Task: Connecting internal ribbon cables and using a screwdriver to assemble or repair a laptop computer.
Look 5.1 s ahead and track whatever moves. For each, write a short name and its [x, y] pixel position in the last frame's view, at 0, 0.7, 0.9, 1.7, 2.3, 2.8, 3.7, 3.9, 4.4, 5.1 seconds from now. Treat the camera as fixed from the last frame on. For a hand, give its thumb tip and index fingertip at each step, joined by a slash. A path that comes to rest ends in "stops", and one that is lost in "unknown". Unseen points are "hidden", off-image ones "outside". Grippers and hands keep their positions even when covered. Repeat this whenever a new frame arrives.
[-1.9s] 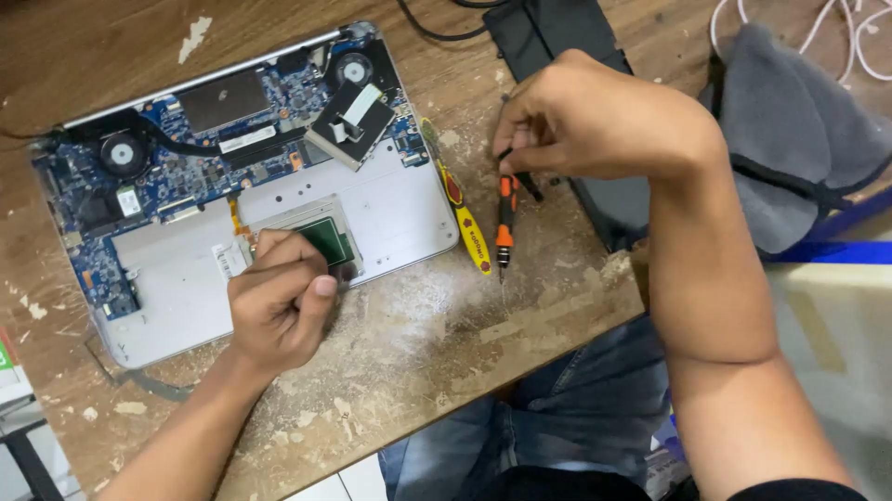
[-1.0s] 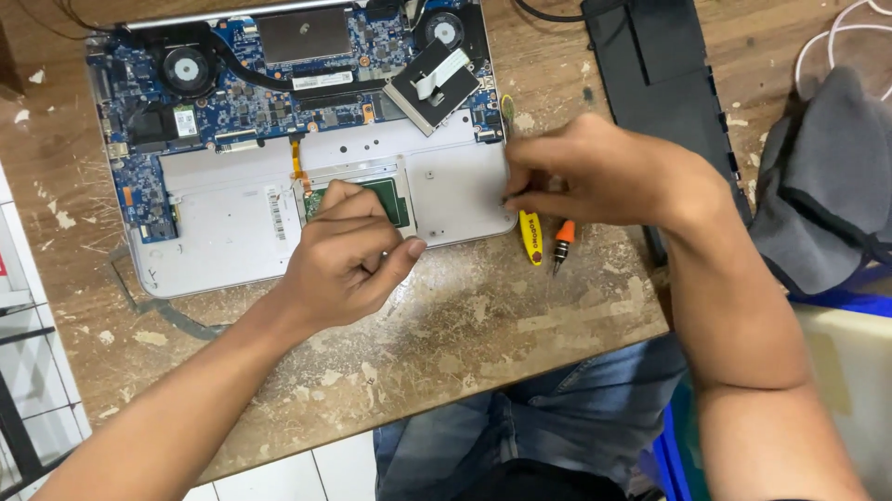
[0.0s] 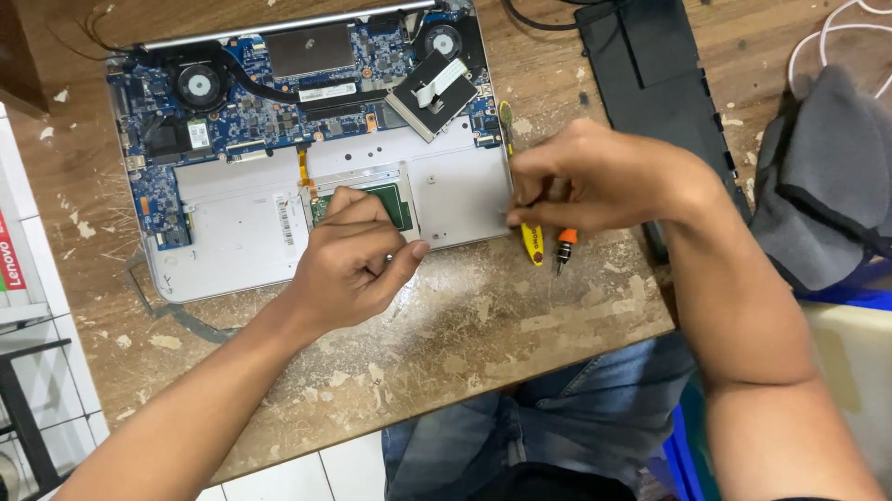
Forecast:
small black cleaning brush: [530, 209] [522, 199] [521, 192] [487, 151] [431, 170] [433, 151] [398, 165] [419, 158] [427, 153] [483, 146]
left hand: [425, 243]/[385, 278] [427, 243]/[384, 280] [429, 248]/[391, 278] [429, 252]/[398, 274] [426, 247]/[391, 278] [424, 253]/[396, 273] [427, 254]/[389, 279] [428, 256]/[387, 280] [438, 255]/[401, 274] [427, 258]/[381, 258]
right hand: [516, 225]/[549, 206] [508, 214]/[536, 204] [503, 208]/[537, 197] [471, 159]/[512, 157] [418, 180]/[443, 178] [415, 157]/[457, 164] [398, 169]/[424, 177] [427, 149]/[435, 166] [433, 144]/[451, 158] [540, 125]/[520, 154]

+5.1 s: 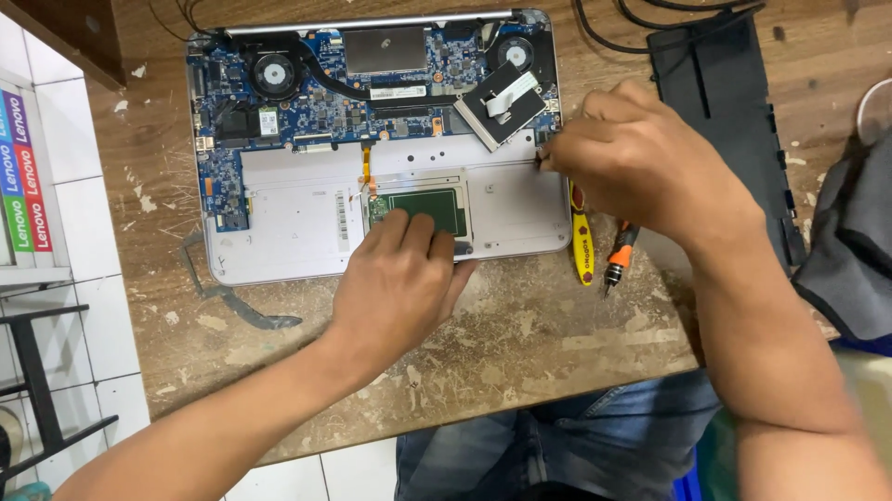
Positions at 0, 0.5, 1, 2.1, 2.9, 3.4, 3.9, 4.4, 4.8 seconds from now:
small black cleaning brush: [545, 160] [505, 186] [543, 166] [545, 171] [528, 172] [492, 190] [501, 217] [498, 247] [495, 241]
left hand: [475, 265]/[431, 262] [483, 270]/[450, 260] [484, 272]/[450, 257] [490, 277]/[437, 263] [483, 274]/[448, 257] stops
right hand: [606, 144]/[583, 172] [505, 181]/[514, 197] [551, 161]/[566, 181] [561, 164]/[558, 178] [533, 165]/[542, 189] [491, 184]/[507, 206] [497, 215]/[520, 229] [510, 250]/[524, 258] [500, 233]/[518, 244]

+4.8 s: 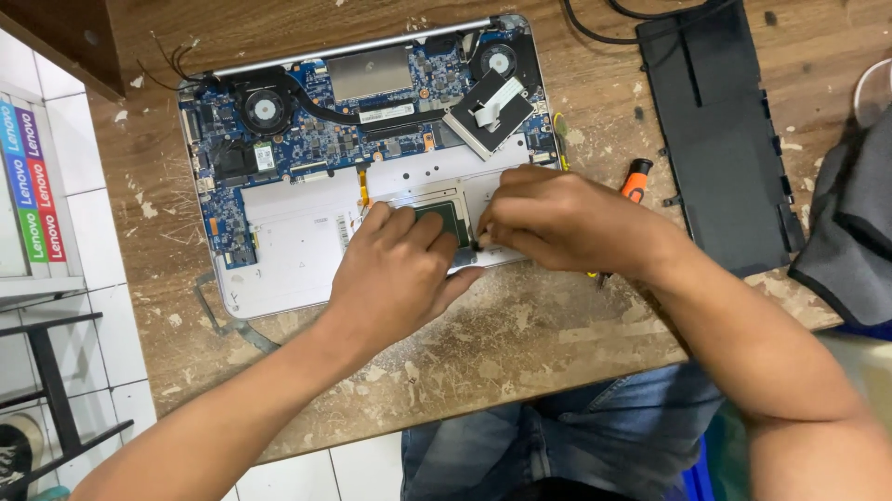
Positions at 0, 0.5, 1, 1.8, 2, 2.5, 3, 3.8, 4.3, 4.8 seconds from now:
small black cleaning brush: [485, 241] [523, 237] [567, 223] [574, 245] [574, 217] [560, 248] [517, 215] [510, 193] [511, 182] [565, 154]
left hand: [476, 272]/[442, 253] [473, 268]/[437, 251] [484, 270]/[477, 242] [490, 268]/[471, 245] [490, 266]/[469, 248] [485, 264]/[470, 254] [487, 264]/[473, 252] [489, 265]/[471, 255] stops
right hand: [489, 232]/[507, 242] [540, 227]/[534, 234] [574, 208]/[579, 211] [579, 230]/[596, 235] [576, 213]/[577, 215] [561, 244]/[568, 257] [515, 212]/[519, 206] [505, 199]/[510, 197] [504, 187]/[517, 184] [562, 162]/[567, 149]

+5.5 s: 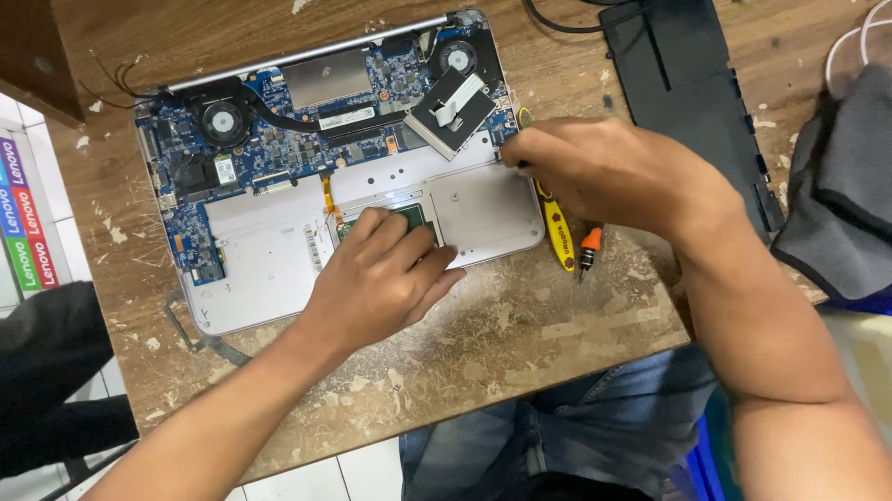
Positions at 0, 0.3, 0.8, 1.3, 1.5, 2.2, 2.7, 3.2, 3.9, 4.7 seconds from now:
small black cleaning brush: [513, 159] [525, 205] [525, 211] [533, 234] [537, 193] [541, 209] [541, 217] [527, 248] [512, 234] [462, 252]
right hand: [550, 164]/[523, 161] [532, 204]/[524, 201] [531, 219]/[518, 209] [541, 236]/[529, 236] [543, 201]/[530, 194] [551, 207]/[560, 218] [540, 221]/[531, 228] [522, 261]/[517, 268] [511, 235]/[506, 246] [469, 250]/[478, 259]

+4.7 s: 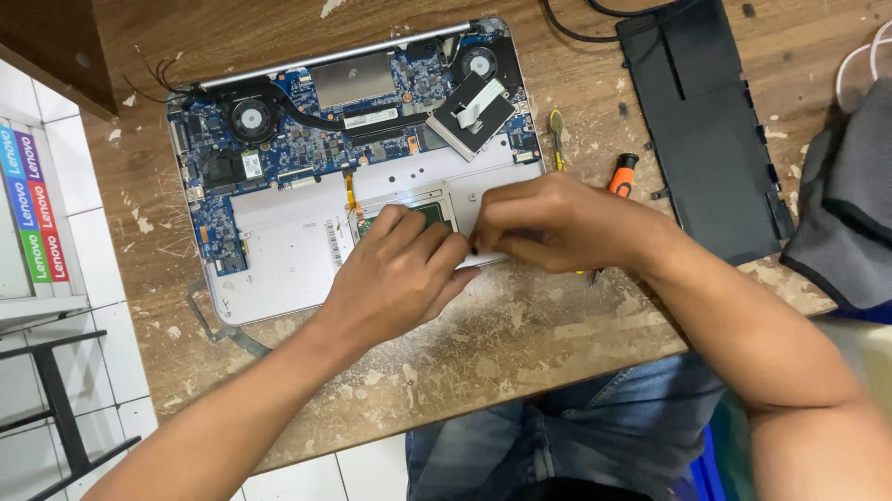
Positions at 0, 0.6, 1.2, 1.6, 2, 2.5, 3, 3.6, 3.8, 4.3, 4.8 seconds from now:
small black cleaning brush: [482, 246] [482, 263] [469, 240] [465, 274] [465, 250] [470, 267] [481, 263] [464, 185] [482, 237] [462, 181] [489, 173]
left hand: [478, 265]/[452, 256] [478, 271]/[449, 260] [496, 317]/[446, 271] [417, 306]/[406, 288] [406, 305]/[405, 288] [404, 332]/[401, 306] [403, 340]/[398, 310] [407, 333]/[401, 307] [408, 330]/[400, 307] [415, 320]/[402, 304] [428, 310]/[406, 305]
right hand: [489, 246]/[498, 254] [489, 263]/[498, 272] [480, 241]/[489, 254] [468, 275]/[480, 287] [473, 250]/[483, 259] [476, 276]/[481, 286] [482, 269]/[488, 276] [467, 189]/[476, 204] [485, 237]/[495, 247] [469, 182]/[475, 199] [502, 170]/[503, 190]

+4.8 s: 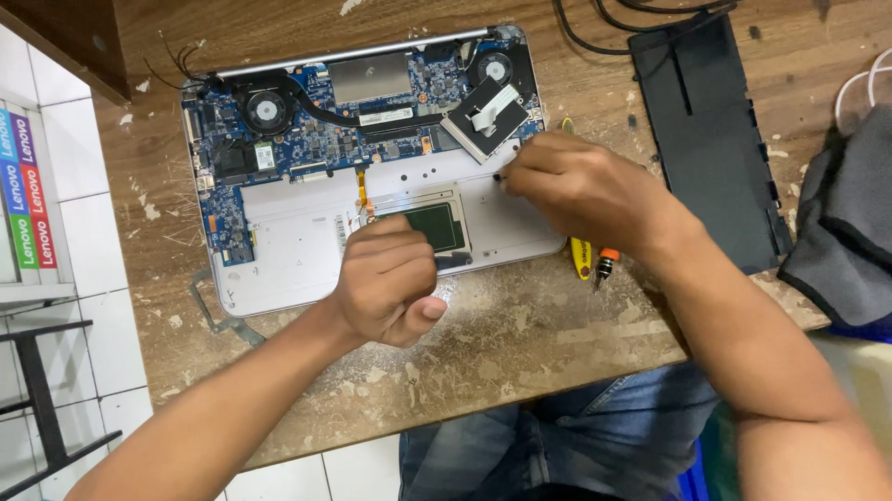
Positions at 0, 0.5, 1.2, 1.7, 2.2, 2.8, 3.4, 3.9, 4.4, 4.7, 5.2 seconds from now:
small black cleaning brush: [503, 177] [555, 169] [555, 223] [567, 214] [565, 243] [540, 224] [518, 243] [521, 213] [513, 192] [514, 226] [537, 173]
left hand: [443, 309]/[417, 303] [444, 300]/[418, 301] [447, 291]/[413, 300] [454, 288]/[415, 302] [451, 287]/[407, 303] [457, 291]/[409, 308] stops
right hand: [516, 175]/[516, 195] [579, 161]/[581, 181] [558, 216]/[557, 226] [567, 215]/[574, 217] [564, 248]/[571, 253] [536, 225]/[545, 229] [513, 249]/[527, 255] [526, 213]/[539, 225] [511, 193]/[527, 203] [510, 225]/[523, 231] [547, 168]/[552, 182]

